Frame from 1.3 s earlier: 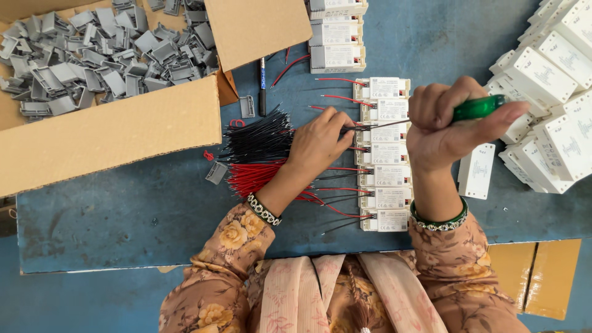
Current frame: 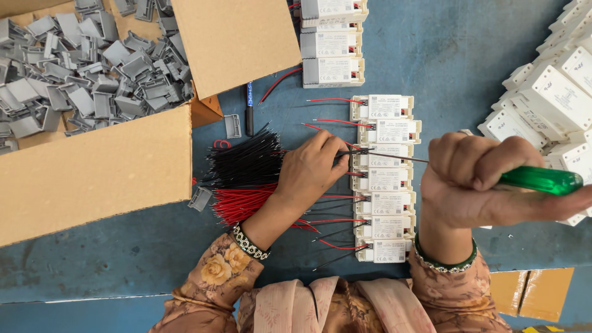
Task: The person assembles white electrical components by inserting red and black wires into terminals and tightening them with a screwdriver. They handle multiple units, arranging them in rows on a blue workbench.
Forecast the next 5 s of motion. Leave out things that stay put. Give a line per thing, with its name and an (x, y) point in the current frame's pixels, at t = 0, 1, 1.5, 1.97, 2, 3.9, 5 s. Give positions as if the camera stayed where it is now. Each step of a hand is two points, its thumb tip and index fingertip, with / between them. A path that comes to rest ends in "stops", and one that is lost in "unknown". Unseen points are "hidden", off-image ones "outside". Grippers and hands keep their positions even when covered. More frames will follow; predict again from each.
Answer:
green-handled screwdriver: (513, 176) (486, 174) (573, 156) (552, 129) (552, 127) hidden (517, 91)
left hand: (347, 157)/(339, 151) (350, 157)/(343, 149) (357, 148)/(359, 138) (349, 136)/(346, 129) (349, 136)/(346, 129) (333, 120)/(339, 110) (342, 109)/(336, 105)
right hand: outside/(485, 185) (579, 204)/(465, 189) outside/(551, 175) outside/(530, 152) outside/(530, 152) outside/(519, 143) outside/(489, 107)

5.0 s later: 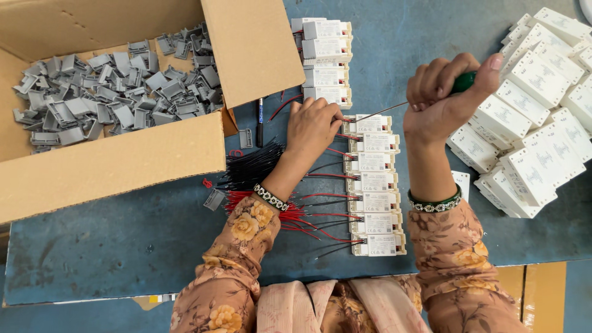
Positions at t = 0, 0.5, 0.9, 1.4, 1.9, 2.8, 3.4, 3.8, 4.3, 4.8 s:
green-handled screwdriver: (459, 84) (446, 84) (465, 81) (458, 83) (451, 88) (464, 88) (478, 220) (427, 218) (435, 215) (437, 217)
left hand: (341, 122)/(337, 119) (343, 122)/(338, 118) (342, 122)/(338, 119) (343, 121)/(338, 119) (343, 121)/(337, 119) (348, 121)/(344, 115) (330, 325)/(339, 306) (327, 317)/(320, 305) outside outside/(316, 314)
right hand: (499, 66)/(446, 100) (486, 62)/(435, 99) (510, 59)/(450, 98) (502, 59)/(447, 100) (491, 68)/(438, 105) (514, 80)/(454, 106) (501, 239)/(478, 236) (407, 236)/(408, 234) (403, 231)/(405, 228) (404, 230)/(410, 228)

